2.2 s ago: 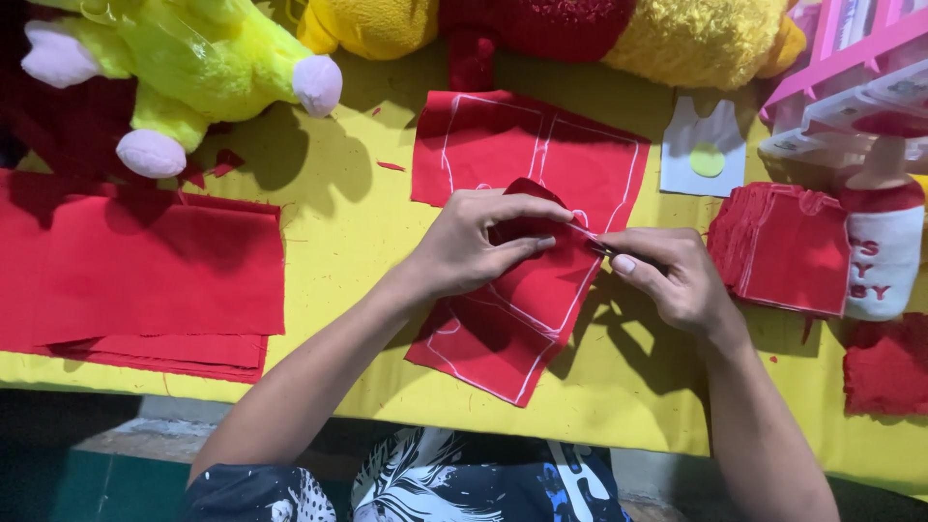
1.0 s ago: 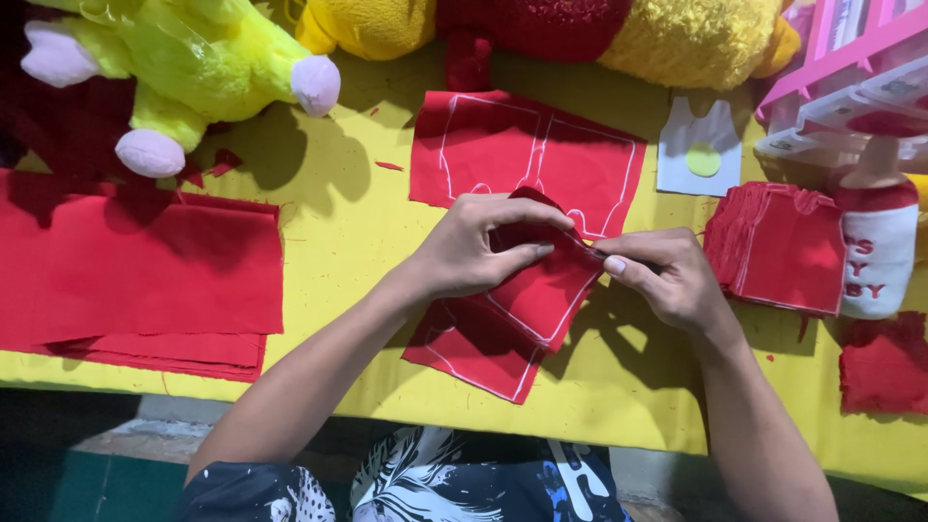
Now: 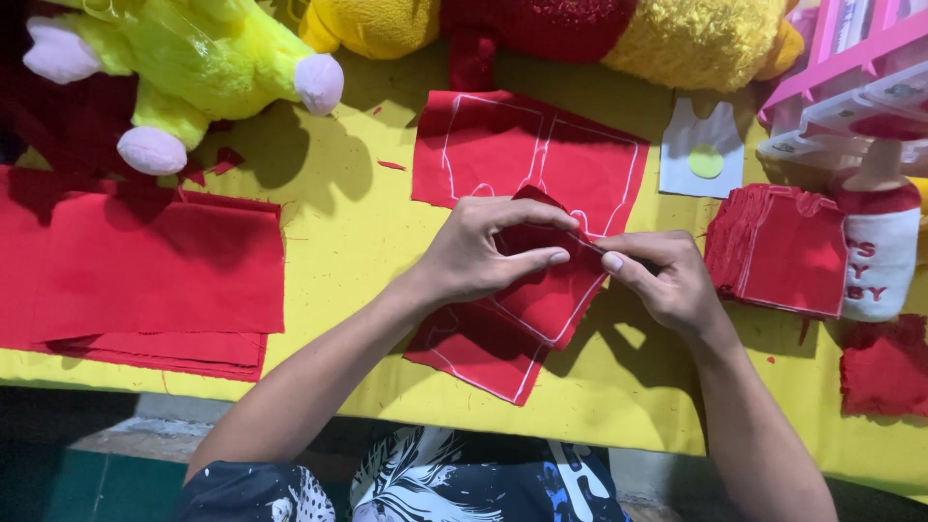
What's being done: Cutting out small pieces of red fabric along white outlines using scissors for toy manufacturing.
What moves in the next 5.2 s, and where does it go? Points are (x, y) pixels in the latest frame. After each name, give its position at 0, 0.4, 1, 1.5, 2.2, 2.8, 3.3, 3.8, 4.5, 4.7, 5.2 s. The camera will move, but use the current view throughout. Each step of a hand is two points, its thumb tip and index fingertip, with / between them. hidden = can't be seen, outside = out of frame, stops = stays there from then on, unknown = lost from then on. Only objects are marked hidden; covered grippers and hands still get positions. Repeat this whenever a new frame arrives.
left hand: (569, 255)/(577, 222) (571, 252)/(577, 225) (575, 254)/(580, 225) (571, 251)/(577, 228) (572, 258)/(581, 251) (568, 257)/(576, 246) (573, 260)/(579, 244) stops
right hand: (607, 258)/(588, 249) (607, 255)/(586, 245) (604, 255)/(584, 246) (600, 255)/(579, 248) (598, 257)/(578, 252) stops

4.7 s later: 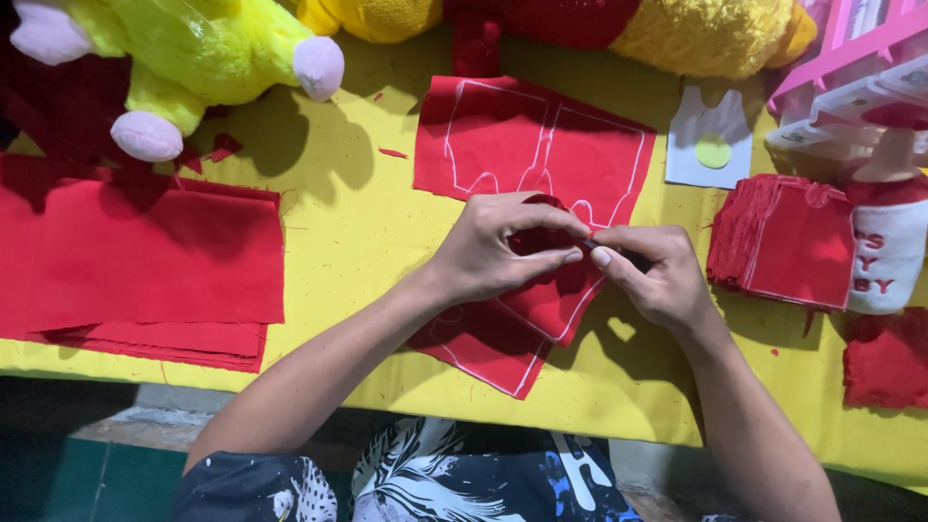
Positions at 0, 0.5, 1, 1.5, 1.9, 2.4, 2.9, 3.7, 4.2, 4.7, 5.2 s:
right hand: (594, 246)/(577, 239) (596, 248)/(582, 245) (596, 250)/(581, 242) (596, 250)/(584, 243) (597, 250)/(582, 245) (595, 253)/(578, 245) (596, 251)/(577, 243) (598, 250)/(579, 246) (597, 250)/(583, 252) stops

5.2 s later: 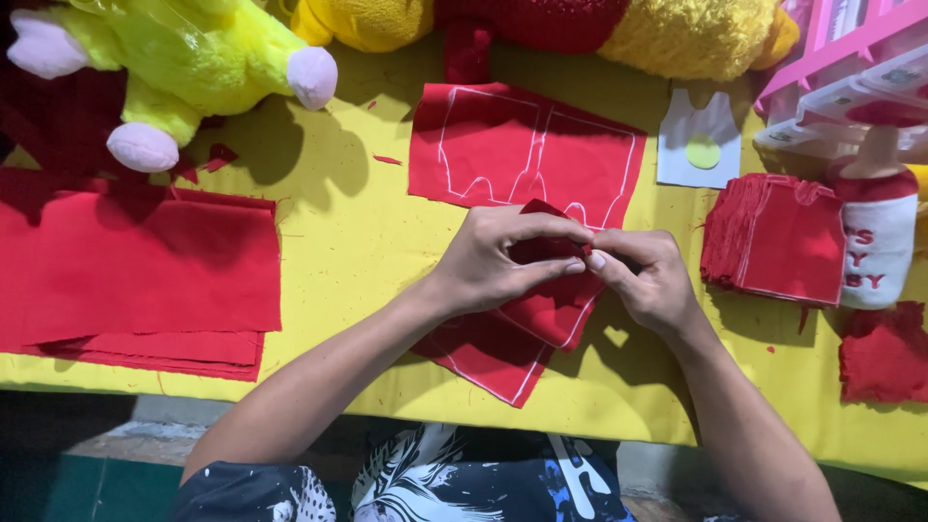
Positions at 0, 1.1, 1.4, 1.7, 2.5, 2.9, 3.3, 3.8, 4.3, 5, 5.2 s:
red fabric piece with white outlines: (509, 310) (509, 300) (506, 298) (510, 291) (510, 291) (510, 291) (510, 291) (510, 291) (510, 290) (504, 287) (503, 288)
small black thread snips: (609, 254) (623, 242) (619, 223) (614, 217) (617, 217) (619, 218) (620, 216) (630, 211) (609, 232) (615, 270) (616, 266)
left hand: (581, 266)/(589, 238) (545, 246)/(587, 199) (537, 236)/(578, 169) (533, 216)/(560, 184) unknown
right hand: (585, 252)/(574, 259) (612, 247)/(591, 232) (611, 227)/(611, 197) (609, 224)/(621, 195) (605, 229)/(619, 195) (608, 231)/(621, 195) (610, 228)/(620, 193) (617, 217)/(626, 183) (590, 232)/(590, 202) (563, 281)/(585, 291) (575, 281)/(593, 291)

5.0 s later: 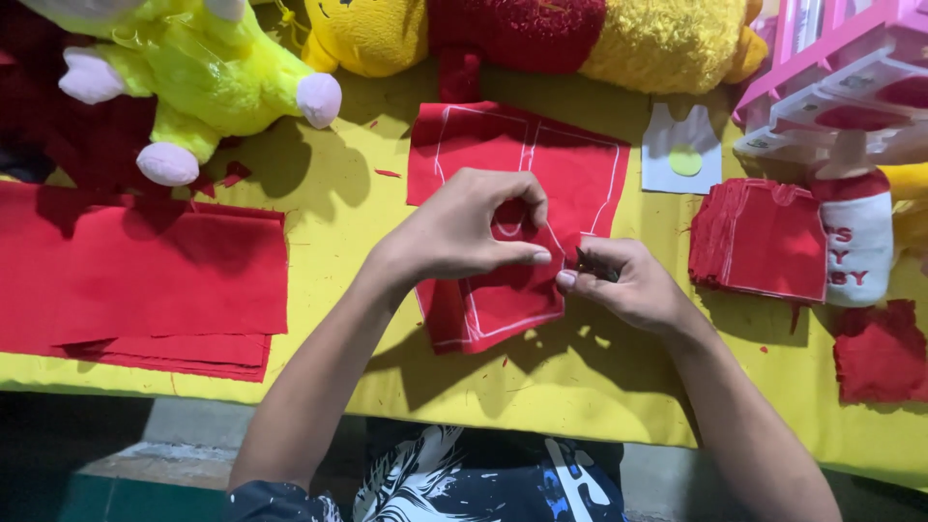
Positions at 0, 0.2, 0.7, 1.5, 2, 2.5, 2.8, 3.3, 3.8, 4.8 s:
left hand: (537, 257)/(541, 228) (543, 262)/(547, 236) (553, 265)/(557, 252) (551, 256)/(558, 242) (553, 254)/(562, 236) (552, 254)/(562, 233) (557, 260)/(567, 239) stops
right hand: (552, 280)/(572, 289) (564, 281)/(581, 290) (573, 277)/(581, 288) (581, 290)/(566, 264) (583, 271)/(567, 249) (586, 265)/(570, 246) (587, 261)/(568, 250) (590, 258)/(569, 252) (592, 259)/(571, 251) (585, 255)/(569, 258)

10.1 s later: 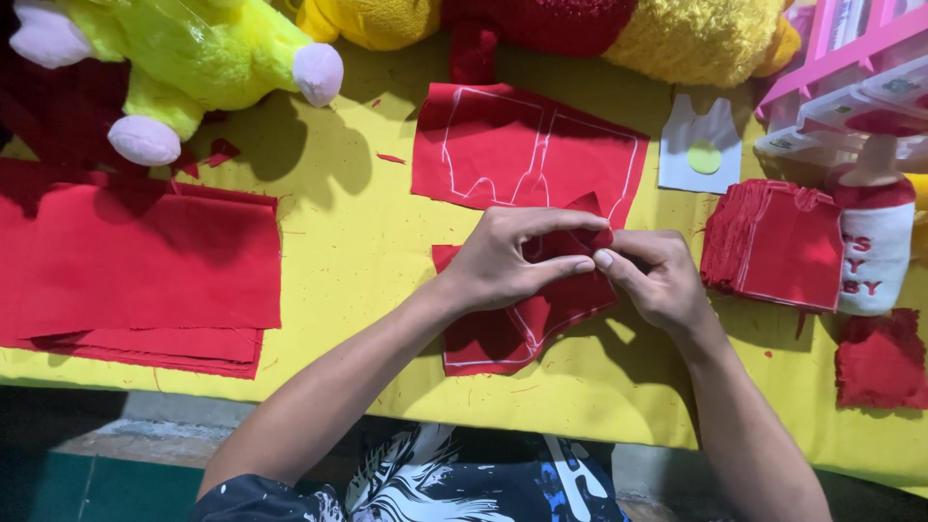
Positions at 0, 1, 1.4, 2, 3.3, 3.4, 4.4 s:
left hand: (593, 261)/(607, 222) (573, 241)/(587, 223) (574, 245)/(588, 222) (578, 250)/(595, 224) (584, 253)/(599, 224) stops
right hand: (598, 255)/(594, 275) (604, 266)/(594, 242) (612, 259)/(594, 243) (610, 255)/(592, 254) (611, 252)/(605, 265) (613, 251)/(603, 261) (608, 248)/(594, 254)

